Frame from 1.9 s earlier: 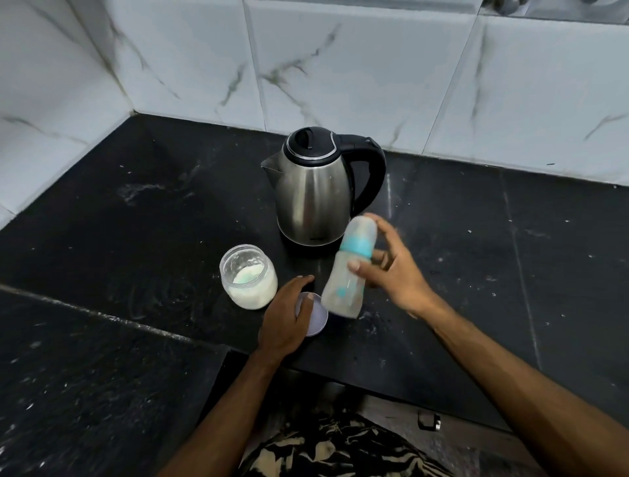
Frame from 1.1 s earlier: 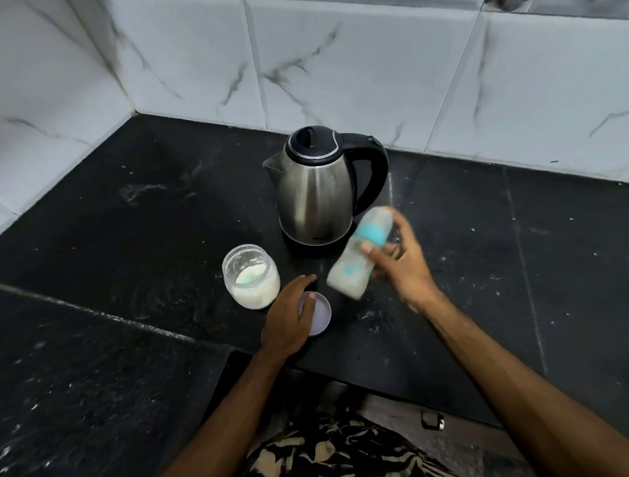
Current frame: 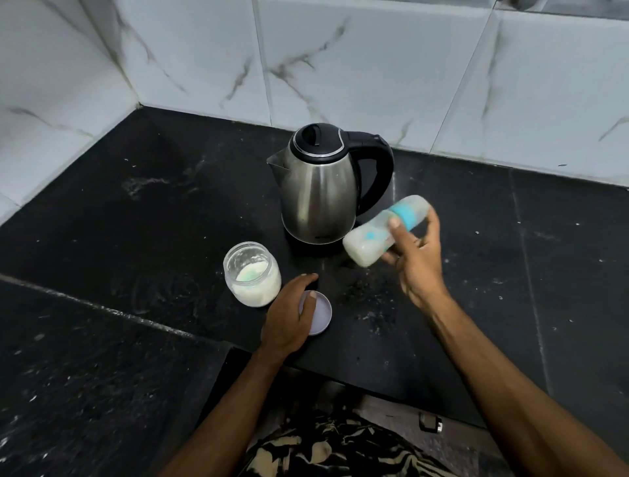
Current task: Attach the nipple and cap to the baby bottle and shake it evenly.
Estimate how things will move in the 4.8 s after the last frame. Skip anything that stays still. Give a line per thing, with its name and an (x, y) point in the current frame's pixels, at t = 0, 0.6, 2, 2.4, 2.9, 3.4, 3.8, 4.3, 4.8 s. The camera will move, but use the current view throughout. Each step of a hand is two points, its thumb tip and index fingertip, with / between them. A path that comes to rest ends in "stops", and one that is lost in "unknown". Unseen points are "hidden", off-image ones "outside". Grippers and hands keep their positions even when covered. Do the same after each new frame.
baby bottle with teal collar: (385, 231) (355, 261) (357, 257) (373, 241) (366, 246) (348, 269) (353, 261) (375, 235) (341, 280)
right hand: (388, 224)/(410, 203) (357, 253)/(377, 214) (360, 249)/(377, 213) (380, 230)/(399, 205) (371, 239)/(390, 209) (349, 265)/(361, 220) (357, 253)/(373, 214) (380, 228)/(398, 205) (340, 276)/(352, 229)

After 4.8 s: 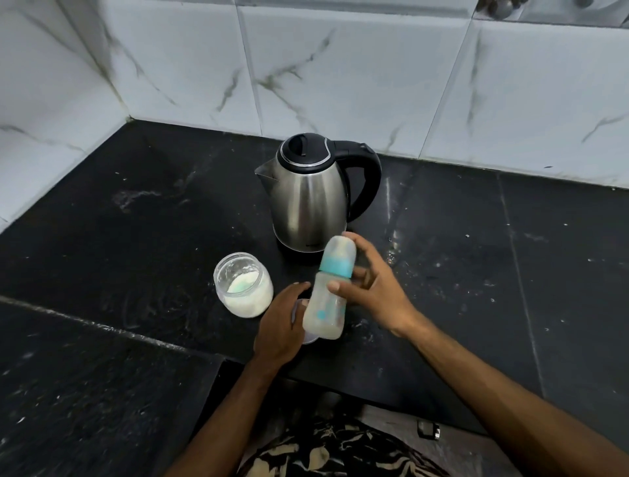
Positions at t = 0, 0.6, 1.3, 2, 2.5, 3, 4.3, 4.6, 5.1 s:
baby bottle with teal collar: (331, 288) (365, 240) (376, 232) (364, 243) (344, 266) (343, 275) (366, 241) (360, 252) (351, 262)
right hand: (330, 285)/(342, 237) (369, 234)/(387, 210) (379, 223)/(399, 205) (367, 234)/(386, 211) (347, 253)/(364, 225) (343, 267)/(356, 230) (371, 235)/(386, 212) (366, 244)/(381, 215) (357, 251)/(370, 225)

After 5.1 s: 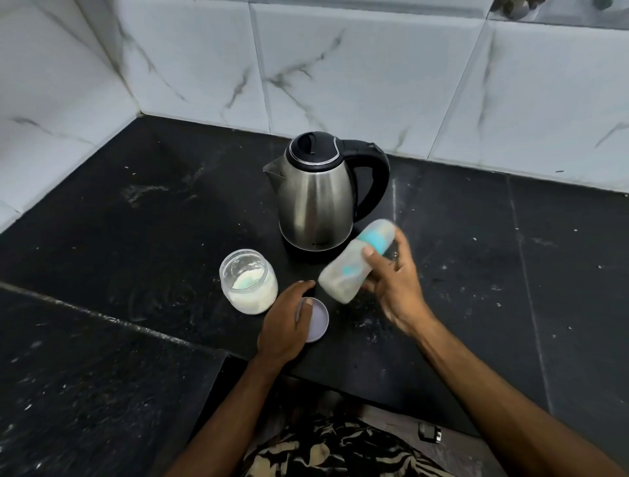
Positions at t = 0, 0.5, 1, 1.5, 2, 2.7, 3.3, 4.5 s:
baby bottle with teal collar: (357, 262) (333, 298) (358, 251) (356, 255) (337, 288) (337, 290) (353, 252) (333, 286)
right hand: (363, 251)/(377, 226) (332, 295)/(340, 245) (364, 241)/(382, 212) (360, 248)/(377, 218) (337, 286)/(348, 239) (340, 285)/(347, 240) (360, 245)/(373, 216) (333, 281)/(344, 235)

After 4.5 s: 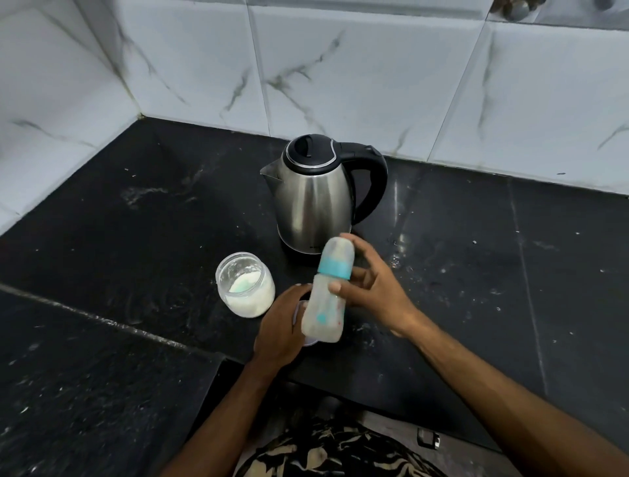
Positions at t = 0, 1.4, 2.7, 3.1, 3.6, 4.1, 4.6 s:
baby bottle with teal collar: (329, 289) (346, 256) (342, 264) (356, 247) (337, 273) (336, 279) (363, 244)
right hand: (329, 285)/(341, 238) (353, 246)/(369, 215) (348, 254)/(363, 219) (362, 237)/(379, 210) (341, 267)/(356, 226) (340, 274)/(354, 233) (368, 238)/(383, 214)

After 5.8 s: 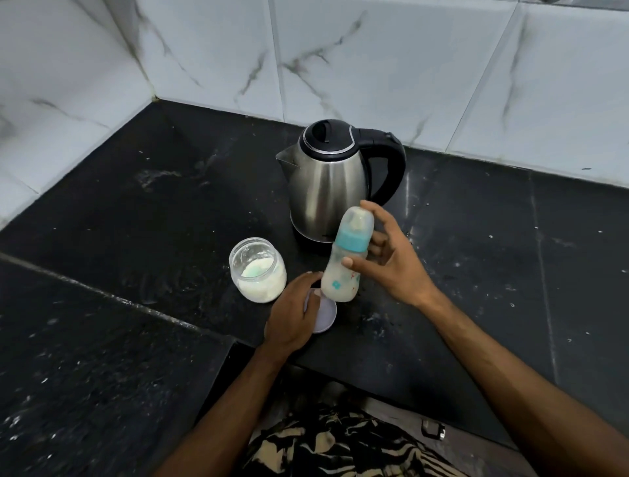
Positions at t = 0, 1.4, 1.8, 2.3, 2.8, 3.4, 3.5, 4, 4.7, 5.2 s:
baby bottle with teal collar: (348, 254) (382, 229) (378, 232) (343, 282) (375, 234) (344, 272) (367, 241) (352, 255) (364, 252) (347, 269)
right hand: (344, 259)/(360, 204) (389, 225)/(404, 202) (384, 228)/(400, 203) (347, 282)/(355, 234) (382, 227)/(400, 201) (349, 270)/(360, 224) (375, 235)/(392, 204) (359, 249)/(376, 214) (371, 244)/(385, 215) (351, 265)/(361, 223)

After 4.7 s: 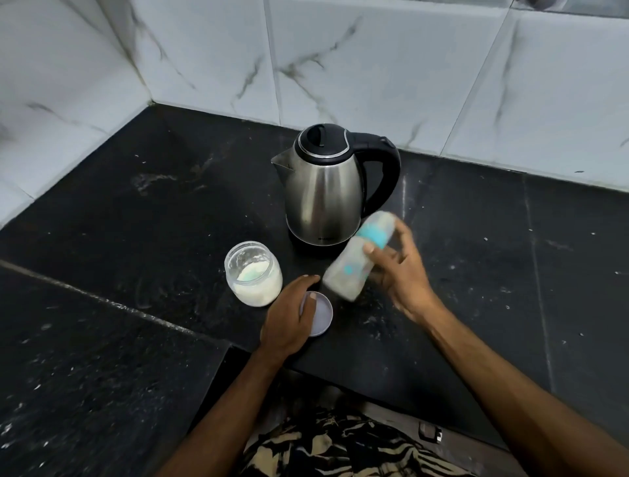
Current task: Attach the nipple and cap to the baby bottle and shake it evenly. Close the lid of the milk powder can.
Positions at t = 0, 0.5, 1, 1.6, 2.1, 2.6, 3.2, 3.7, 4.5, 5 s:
baby bottle with teal collar: (360, 256) (343, 272) (375, 236) (348, 267) (366, 242) (336, 302) (370, 248) stops
round lavender jar lid: (317, 314) (317, 314) (317, 314) (317, 314) (317, 314) (317, 314) (317, 314) (317, 314) (305, 306) (275, 303)
left hand: (312, 295)/(316, 280) (313, 297)/(314, 280) (311, 293)/(315, 278) (314, 298)/(314, 280) (314, 295)/(316, 280) (315, 295)/(316, 282) (311, 294)/(317, 279) (312, 294)/(316, 279) (328, 307)/(311, 279) (295, 295)/(300, 284)
right hand: (366, 247)/(380, 218) (346, 268)/(356, 226) (380, 228)/(395, 206) (353, 260)/(366, 221) (374, 234)/(387, 212) (336, 300)/(344, 250) (361, 261)/(384, 205) (358, 268)/(383, 213) (337, 327)/(338, 281) (301, 321)/(309, 268)

